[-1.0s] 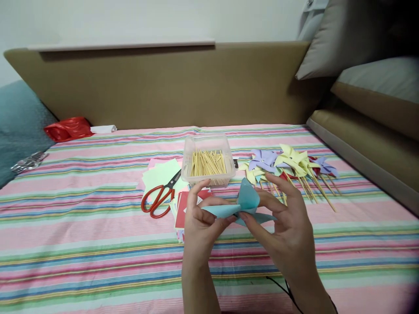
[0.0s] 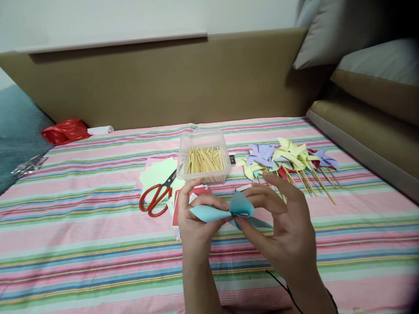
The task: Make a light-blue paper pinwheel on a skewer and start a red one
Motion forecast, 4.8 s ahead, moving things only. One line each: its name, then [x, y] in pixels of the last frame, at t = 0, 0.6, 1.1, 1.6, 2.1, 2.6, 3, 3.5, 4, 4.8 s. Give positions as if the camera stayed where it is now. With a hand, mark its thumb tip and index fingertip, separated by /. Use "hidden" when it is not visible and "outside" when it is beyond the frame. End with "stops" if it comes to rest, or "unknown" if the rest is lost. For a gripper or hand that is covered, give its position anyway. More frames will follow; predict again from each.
light-blue paper pinwheel: [230, 210] [186, 198] [169, 200] [179, 199] [196, 210] [235, 203] [246, 201] [241, 205] [238, 211] [235, 218]
wooden skewer: hidden hidden hidden hidden [226, 184] [240, 189] [252, 194] [251, 196] [250, 200] [251, 208]
left hand: [233, 211]/[198, 182] [184, 197]/[164, 190] [166, 199]/[150, 203] [171, 200]/[157, 198] [191, 202]/[177, 188] [232, 196]/[213, 179] [247, 193]/[221, 177] [244, 192]/[221, 179] [235, 190]/[209, 172] [225, 193]/[214, 184]
right hand: [239, 213]/[261, 177] [236, 182]/[238, 174] [196, 164]/[199, 164] [197, 165]/[200, 168] [228, 191]/[224, 193] [247, 199]/[243, 198] [264, 203]/[257, 195] [264, 204]/[255, 194] [267, 206]/[255, 197] [268, 213]/[256, 201]

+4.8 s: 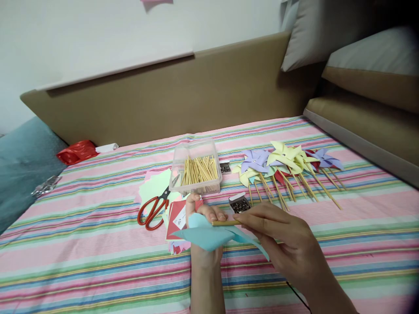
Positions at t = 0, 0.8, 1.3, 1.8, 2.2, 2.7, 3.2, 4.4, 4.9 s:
light-blue paper pinwheel: [215, 235] [225, 189] [227, 186] [227, 185] [230, 185] [231, 183] [234, 178] [254, 149] [272, 153]
wooden skewer: [230, 223] [239, 214] [240, 218] [238, 214] [240, 215] [239, 215] [239, 212] [266, 181] [278, 185]
left hand: [203, 209]/[197, 199] [207, 193]/[195, 190] [219, 196]/[204, 190] [226, 196]/[213, 192] [224, 196]/[215, 191] [233, 197]/[220, 193] [241, 197]/[229, 195] [229, 192]/[224, 190] [230, 193]/[228, 193]
right hand: [251, 227]/[231, 217] [243, 221]/[238, 223] [241, 221]/[238, 224] [240, 221]/[237, 226] [241, 221]/[238, 225] [240, 220]/[238, 225] [239, 216]/[237, 224] [270, 195]/[269, 199] [284, 185]/[284, 197]

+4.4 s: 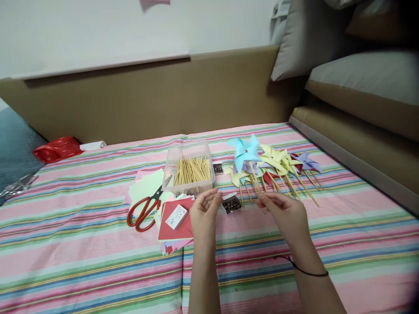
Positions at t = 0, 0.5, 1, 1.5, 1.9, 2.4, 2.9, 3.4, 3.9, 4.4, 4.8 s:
light-blue paper pinwheel: [245, 152] [261, 156] stops
wooden skewer: [256, 181] [266, 185] [264, 186] [257, 190] stops
red paper square: [176, 220] [176, 220] [176, 220] [176, 220] [176, 220] [178, 224] [175, 224] [222, 206] [234, 202] [232, 203] [241, 183]
small white box: [177, 216] [177, 216] [177, 216] [175, 219] [175, 220] [175, 218] [153, 216] [172, 217] [179, 217] stops
left hand: [222, 192]/[217, 190] [223, 193]/[221, 193] [181, 198]/[177, 198] [186, 219]/[176, 210] [185, 223]/[181, 214] [184, 220]/[181, 214] [160, 212]/[159, 205] [181, 219]/[178, 210] [184, 224]/[182, 214] [185, 215]/[179, 206] [202, 192]/[224, 192]
right hand: [259, 195]/[258, 198] [272, 186]/[271, 196] [263, 190]/[265, 201] [203, 215]/[202, 216] [197, 218]/[199, 220] [190, 219]/[193, 213] [188, 224]/[190, 219] [250, 195]/[244, 195] [263, 193]/[257, 192] [252, 199]/[251, 194] [251, 200]/[256, 191]

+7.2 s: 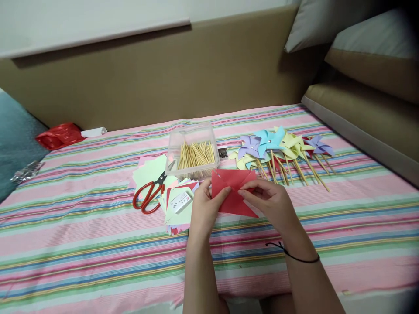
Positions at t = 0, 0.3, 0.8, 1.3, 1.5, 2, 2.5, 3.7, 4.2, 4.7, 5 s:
red paper square: [234, 191] [235, 191] [236, 190] [233, 191] [233, 191] [230, 187] [232, 187] [236, 209] stops
left hand: [234, 185]/[227, 180] [236, 186]/[229, 180] [235, 187]/[230, 181] [233, 189]/[225, 181] [233, 190]/[224, 181] [231, 185]/[218, 178] [232, 184]/[218, 177] [227, 192]/[218, 182] [235, 197]/[225, 184] [237, 199]/[227, 190] [238, 199]/[227, 190]
right hand: [240, 191]/[243, 192] [240, 193]/[244, 197] [240, 191]/[247, 196] [238, 192]/[244, 196] [238, 192]/[244, 196] [235, 186]/[248, 167] [235, 187]/[249, 166] [235, 204]/[238, 180] [237, 201]/[240, 176] stops

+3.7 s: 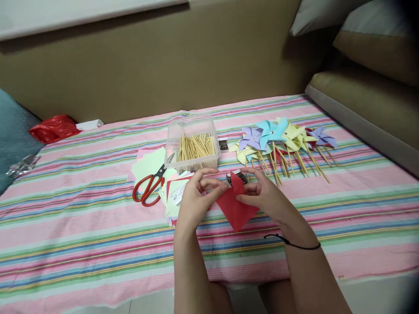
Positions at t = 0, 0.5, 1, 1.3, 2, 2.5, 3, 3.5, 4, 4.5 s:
red paper square: [236, 201] [235, 198] [236, 198] [237, 198] [237, 198] [237, 182] stops
left hand: [228, 184]/[218, 173] [235, 189]/[225, 176] [238, 190]/[227, 182] [238, 190]/[227, 182] [238, 189]/[227, 182] [226, 172]/[206, 163] [234, 176]/[212, 166] [235, 177]/[212, 169] [235, 178]/[215, 171] [238, 180]/[216, 168]
right hand: [235, 196]/[238, 172] [238, 193]/[241, 168] [237, 193]/[241, 169] [237, 192]/[242, 170] [237, 193]/[242, 169] [242, 177]/[252, 161] [237, 179]/[250, 161] [235, 183]/[248, 162] [235, 181]/[247, 162] [237, 179]/[251, 162]

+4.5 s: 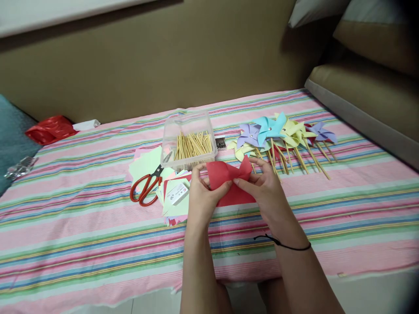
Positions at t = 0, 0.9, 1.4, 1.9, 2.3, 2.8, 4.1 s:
left hand: [234, 179]/[212, 167] [212, 169]/[197, 164] [227, 173]/[209, 165] [234, 180]/[215, 167] [232, 176]/[212, 170] [235, 177]/[216, 172] [237, 181]/[220, 173]

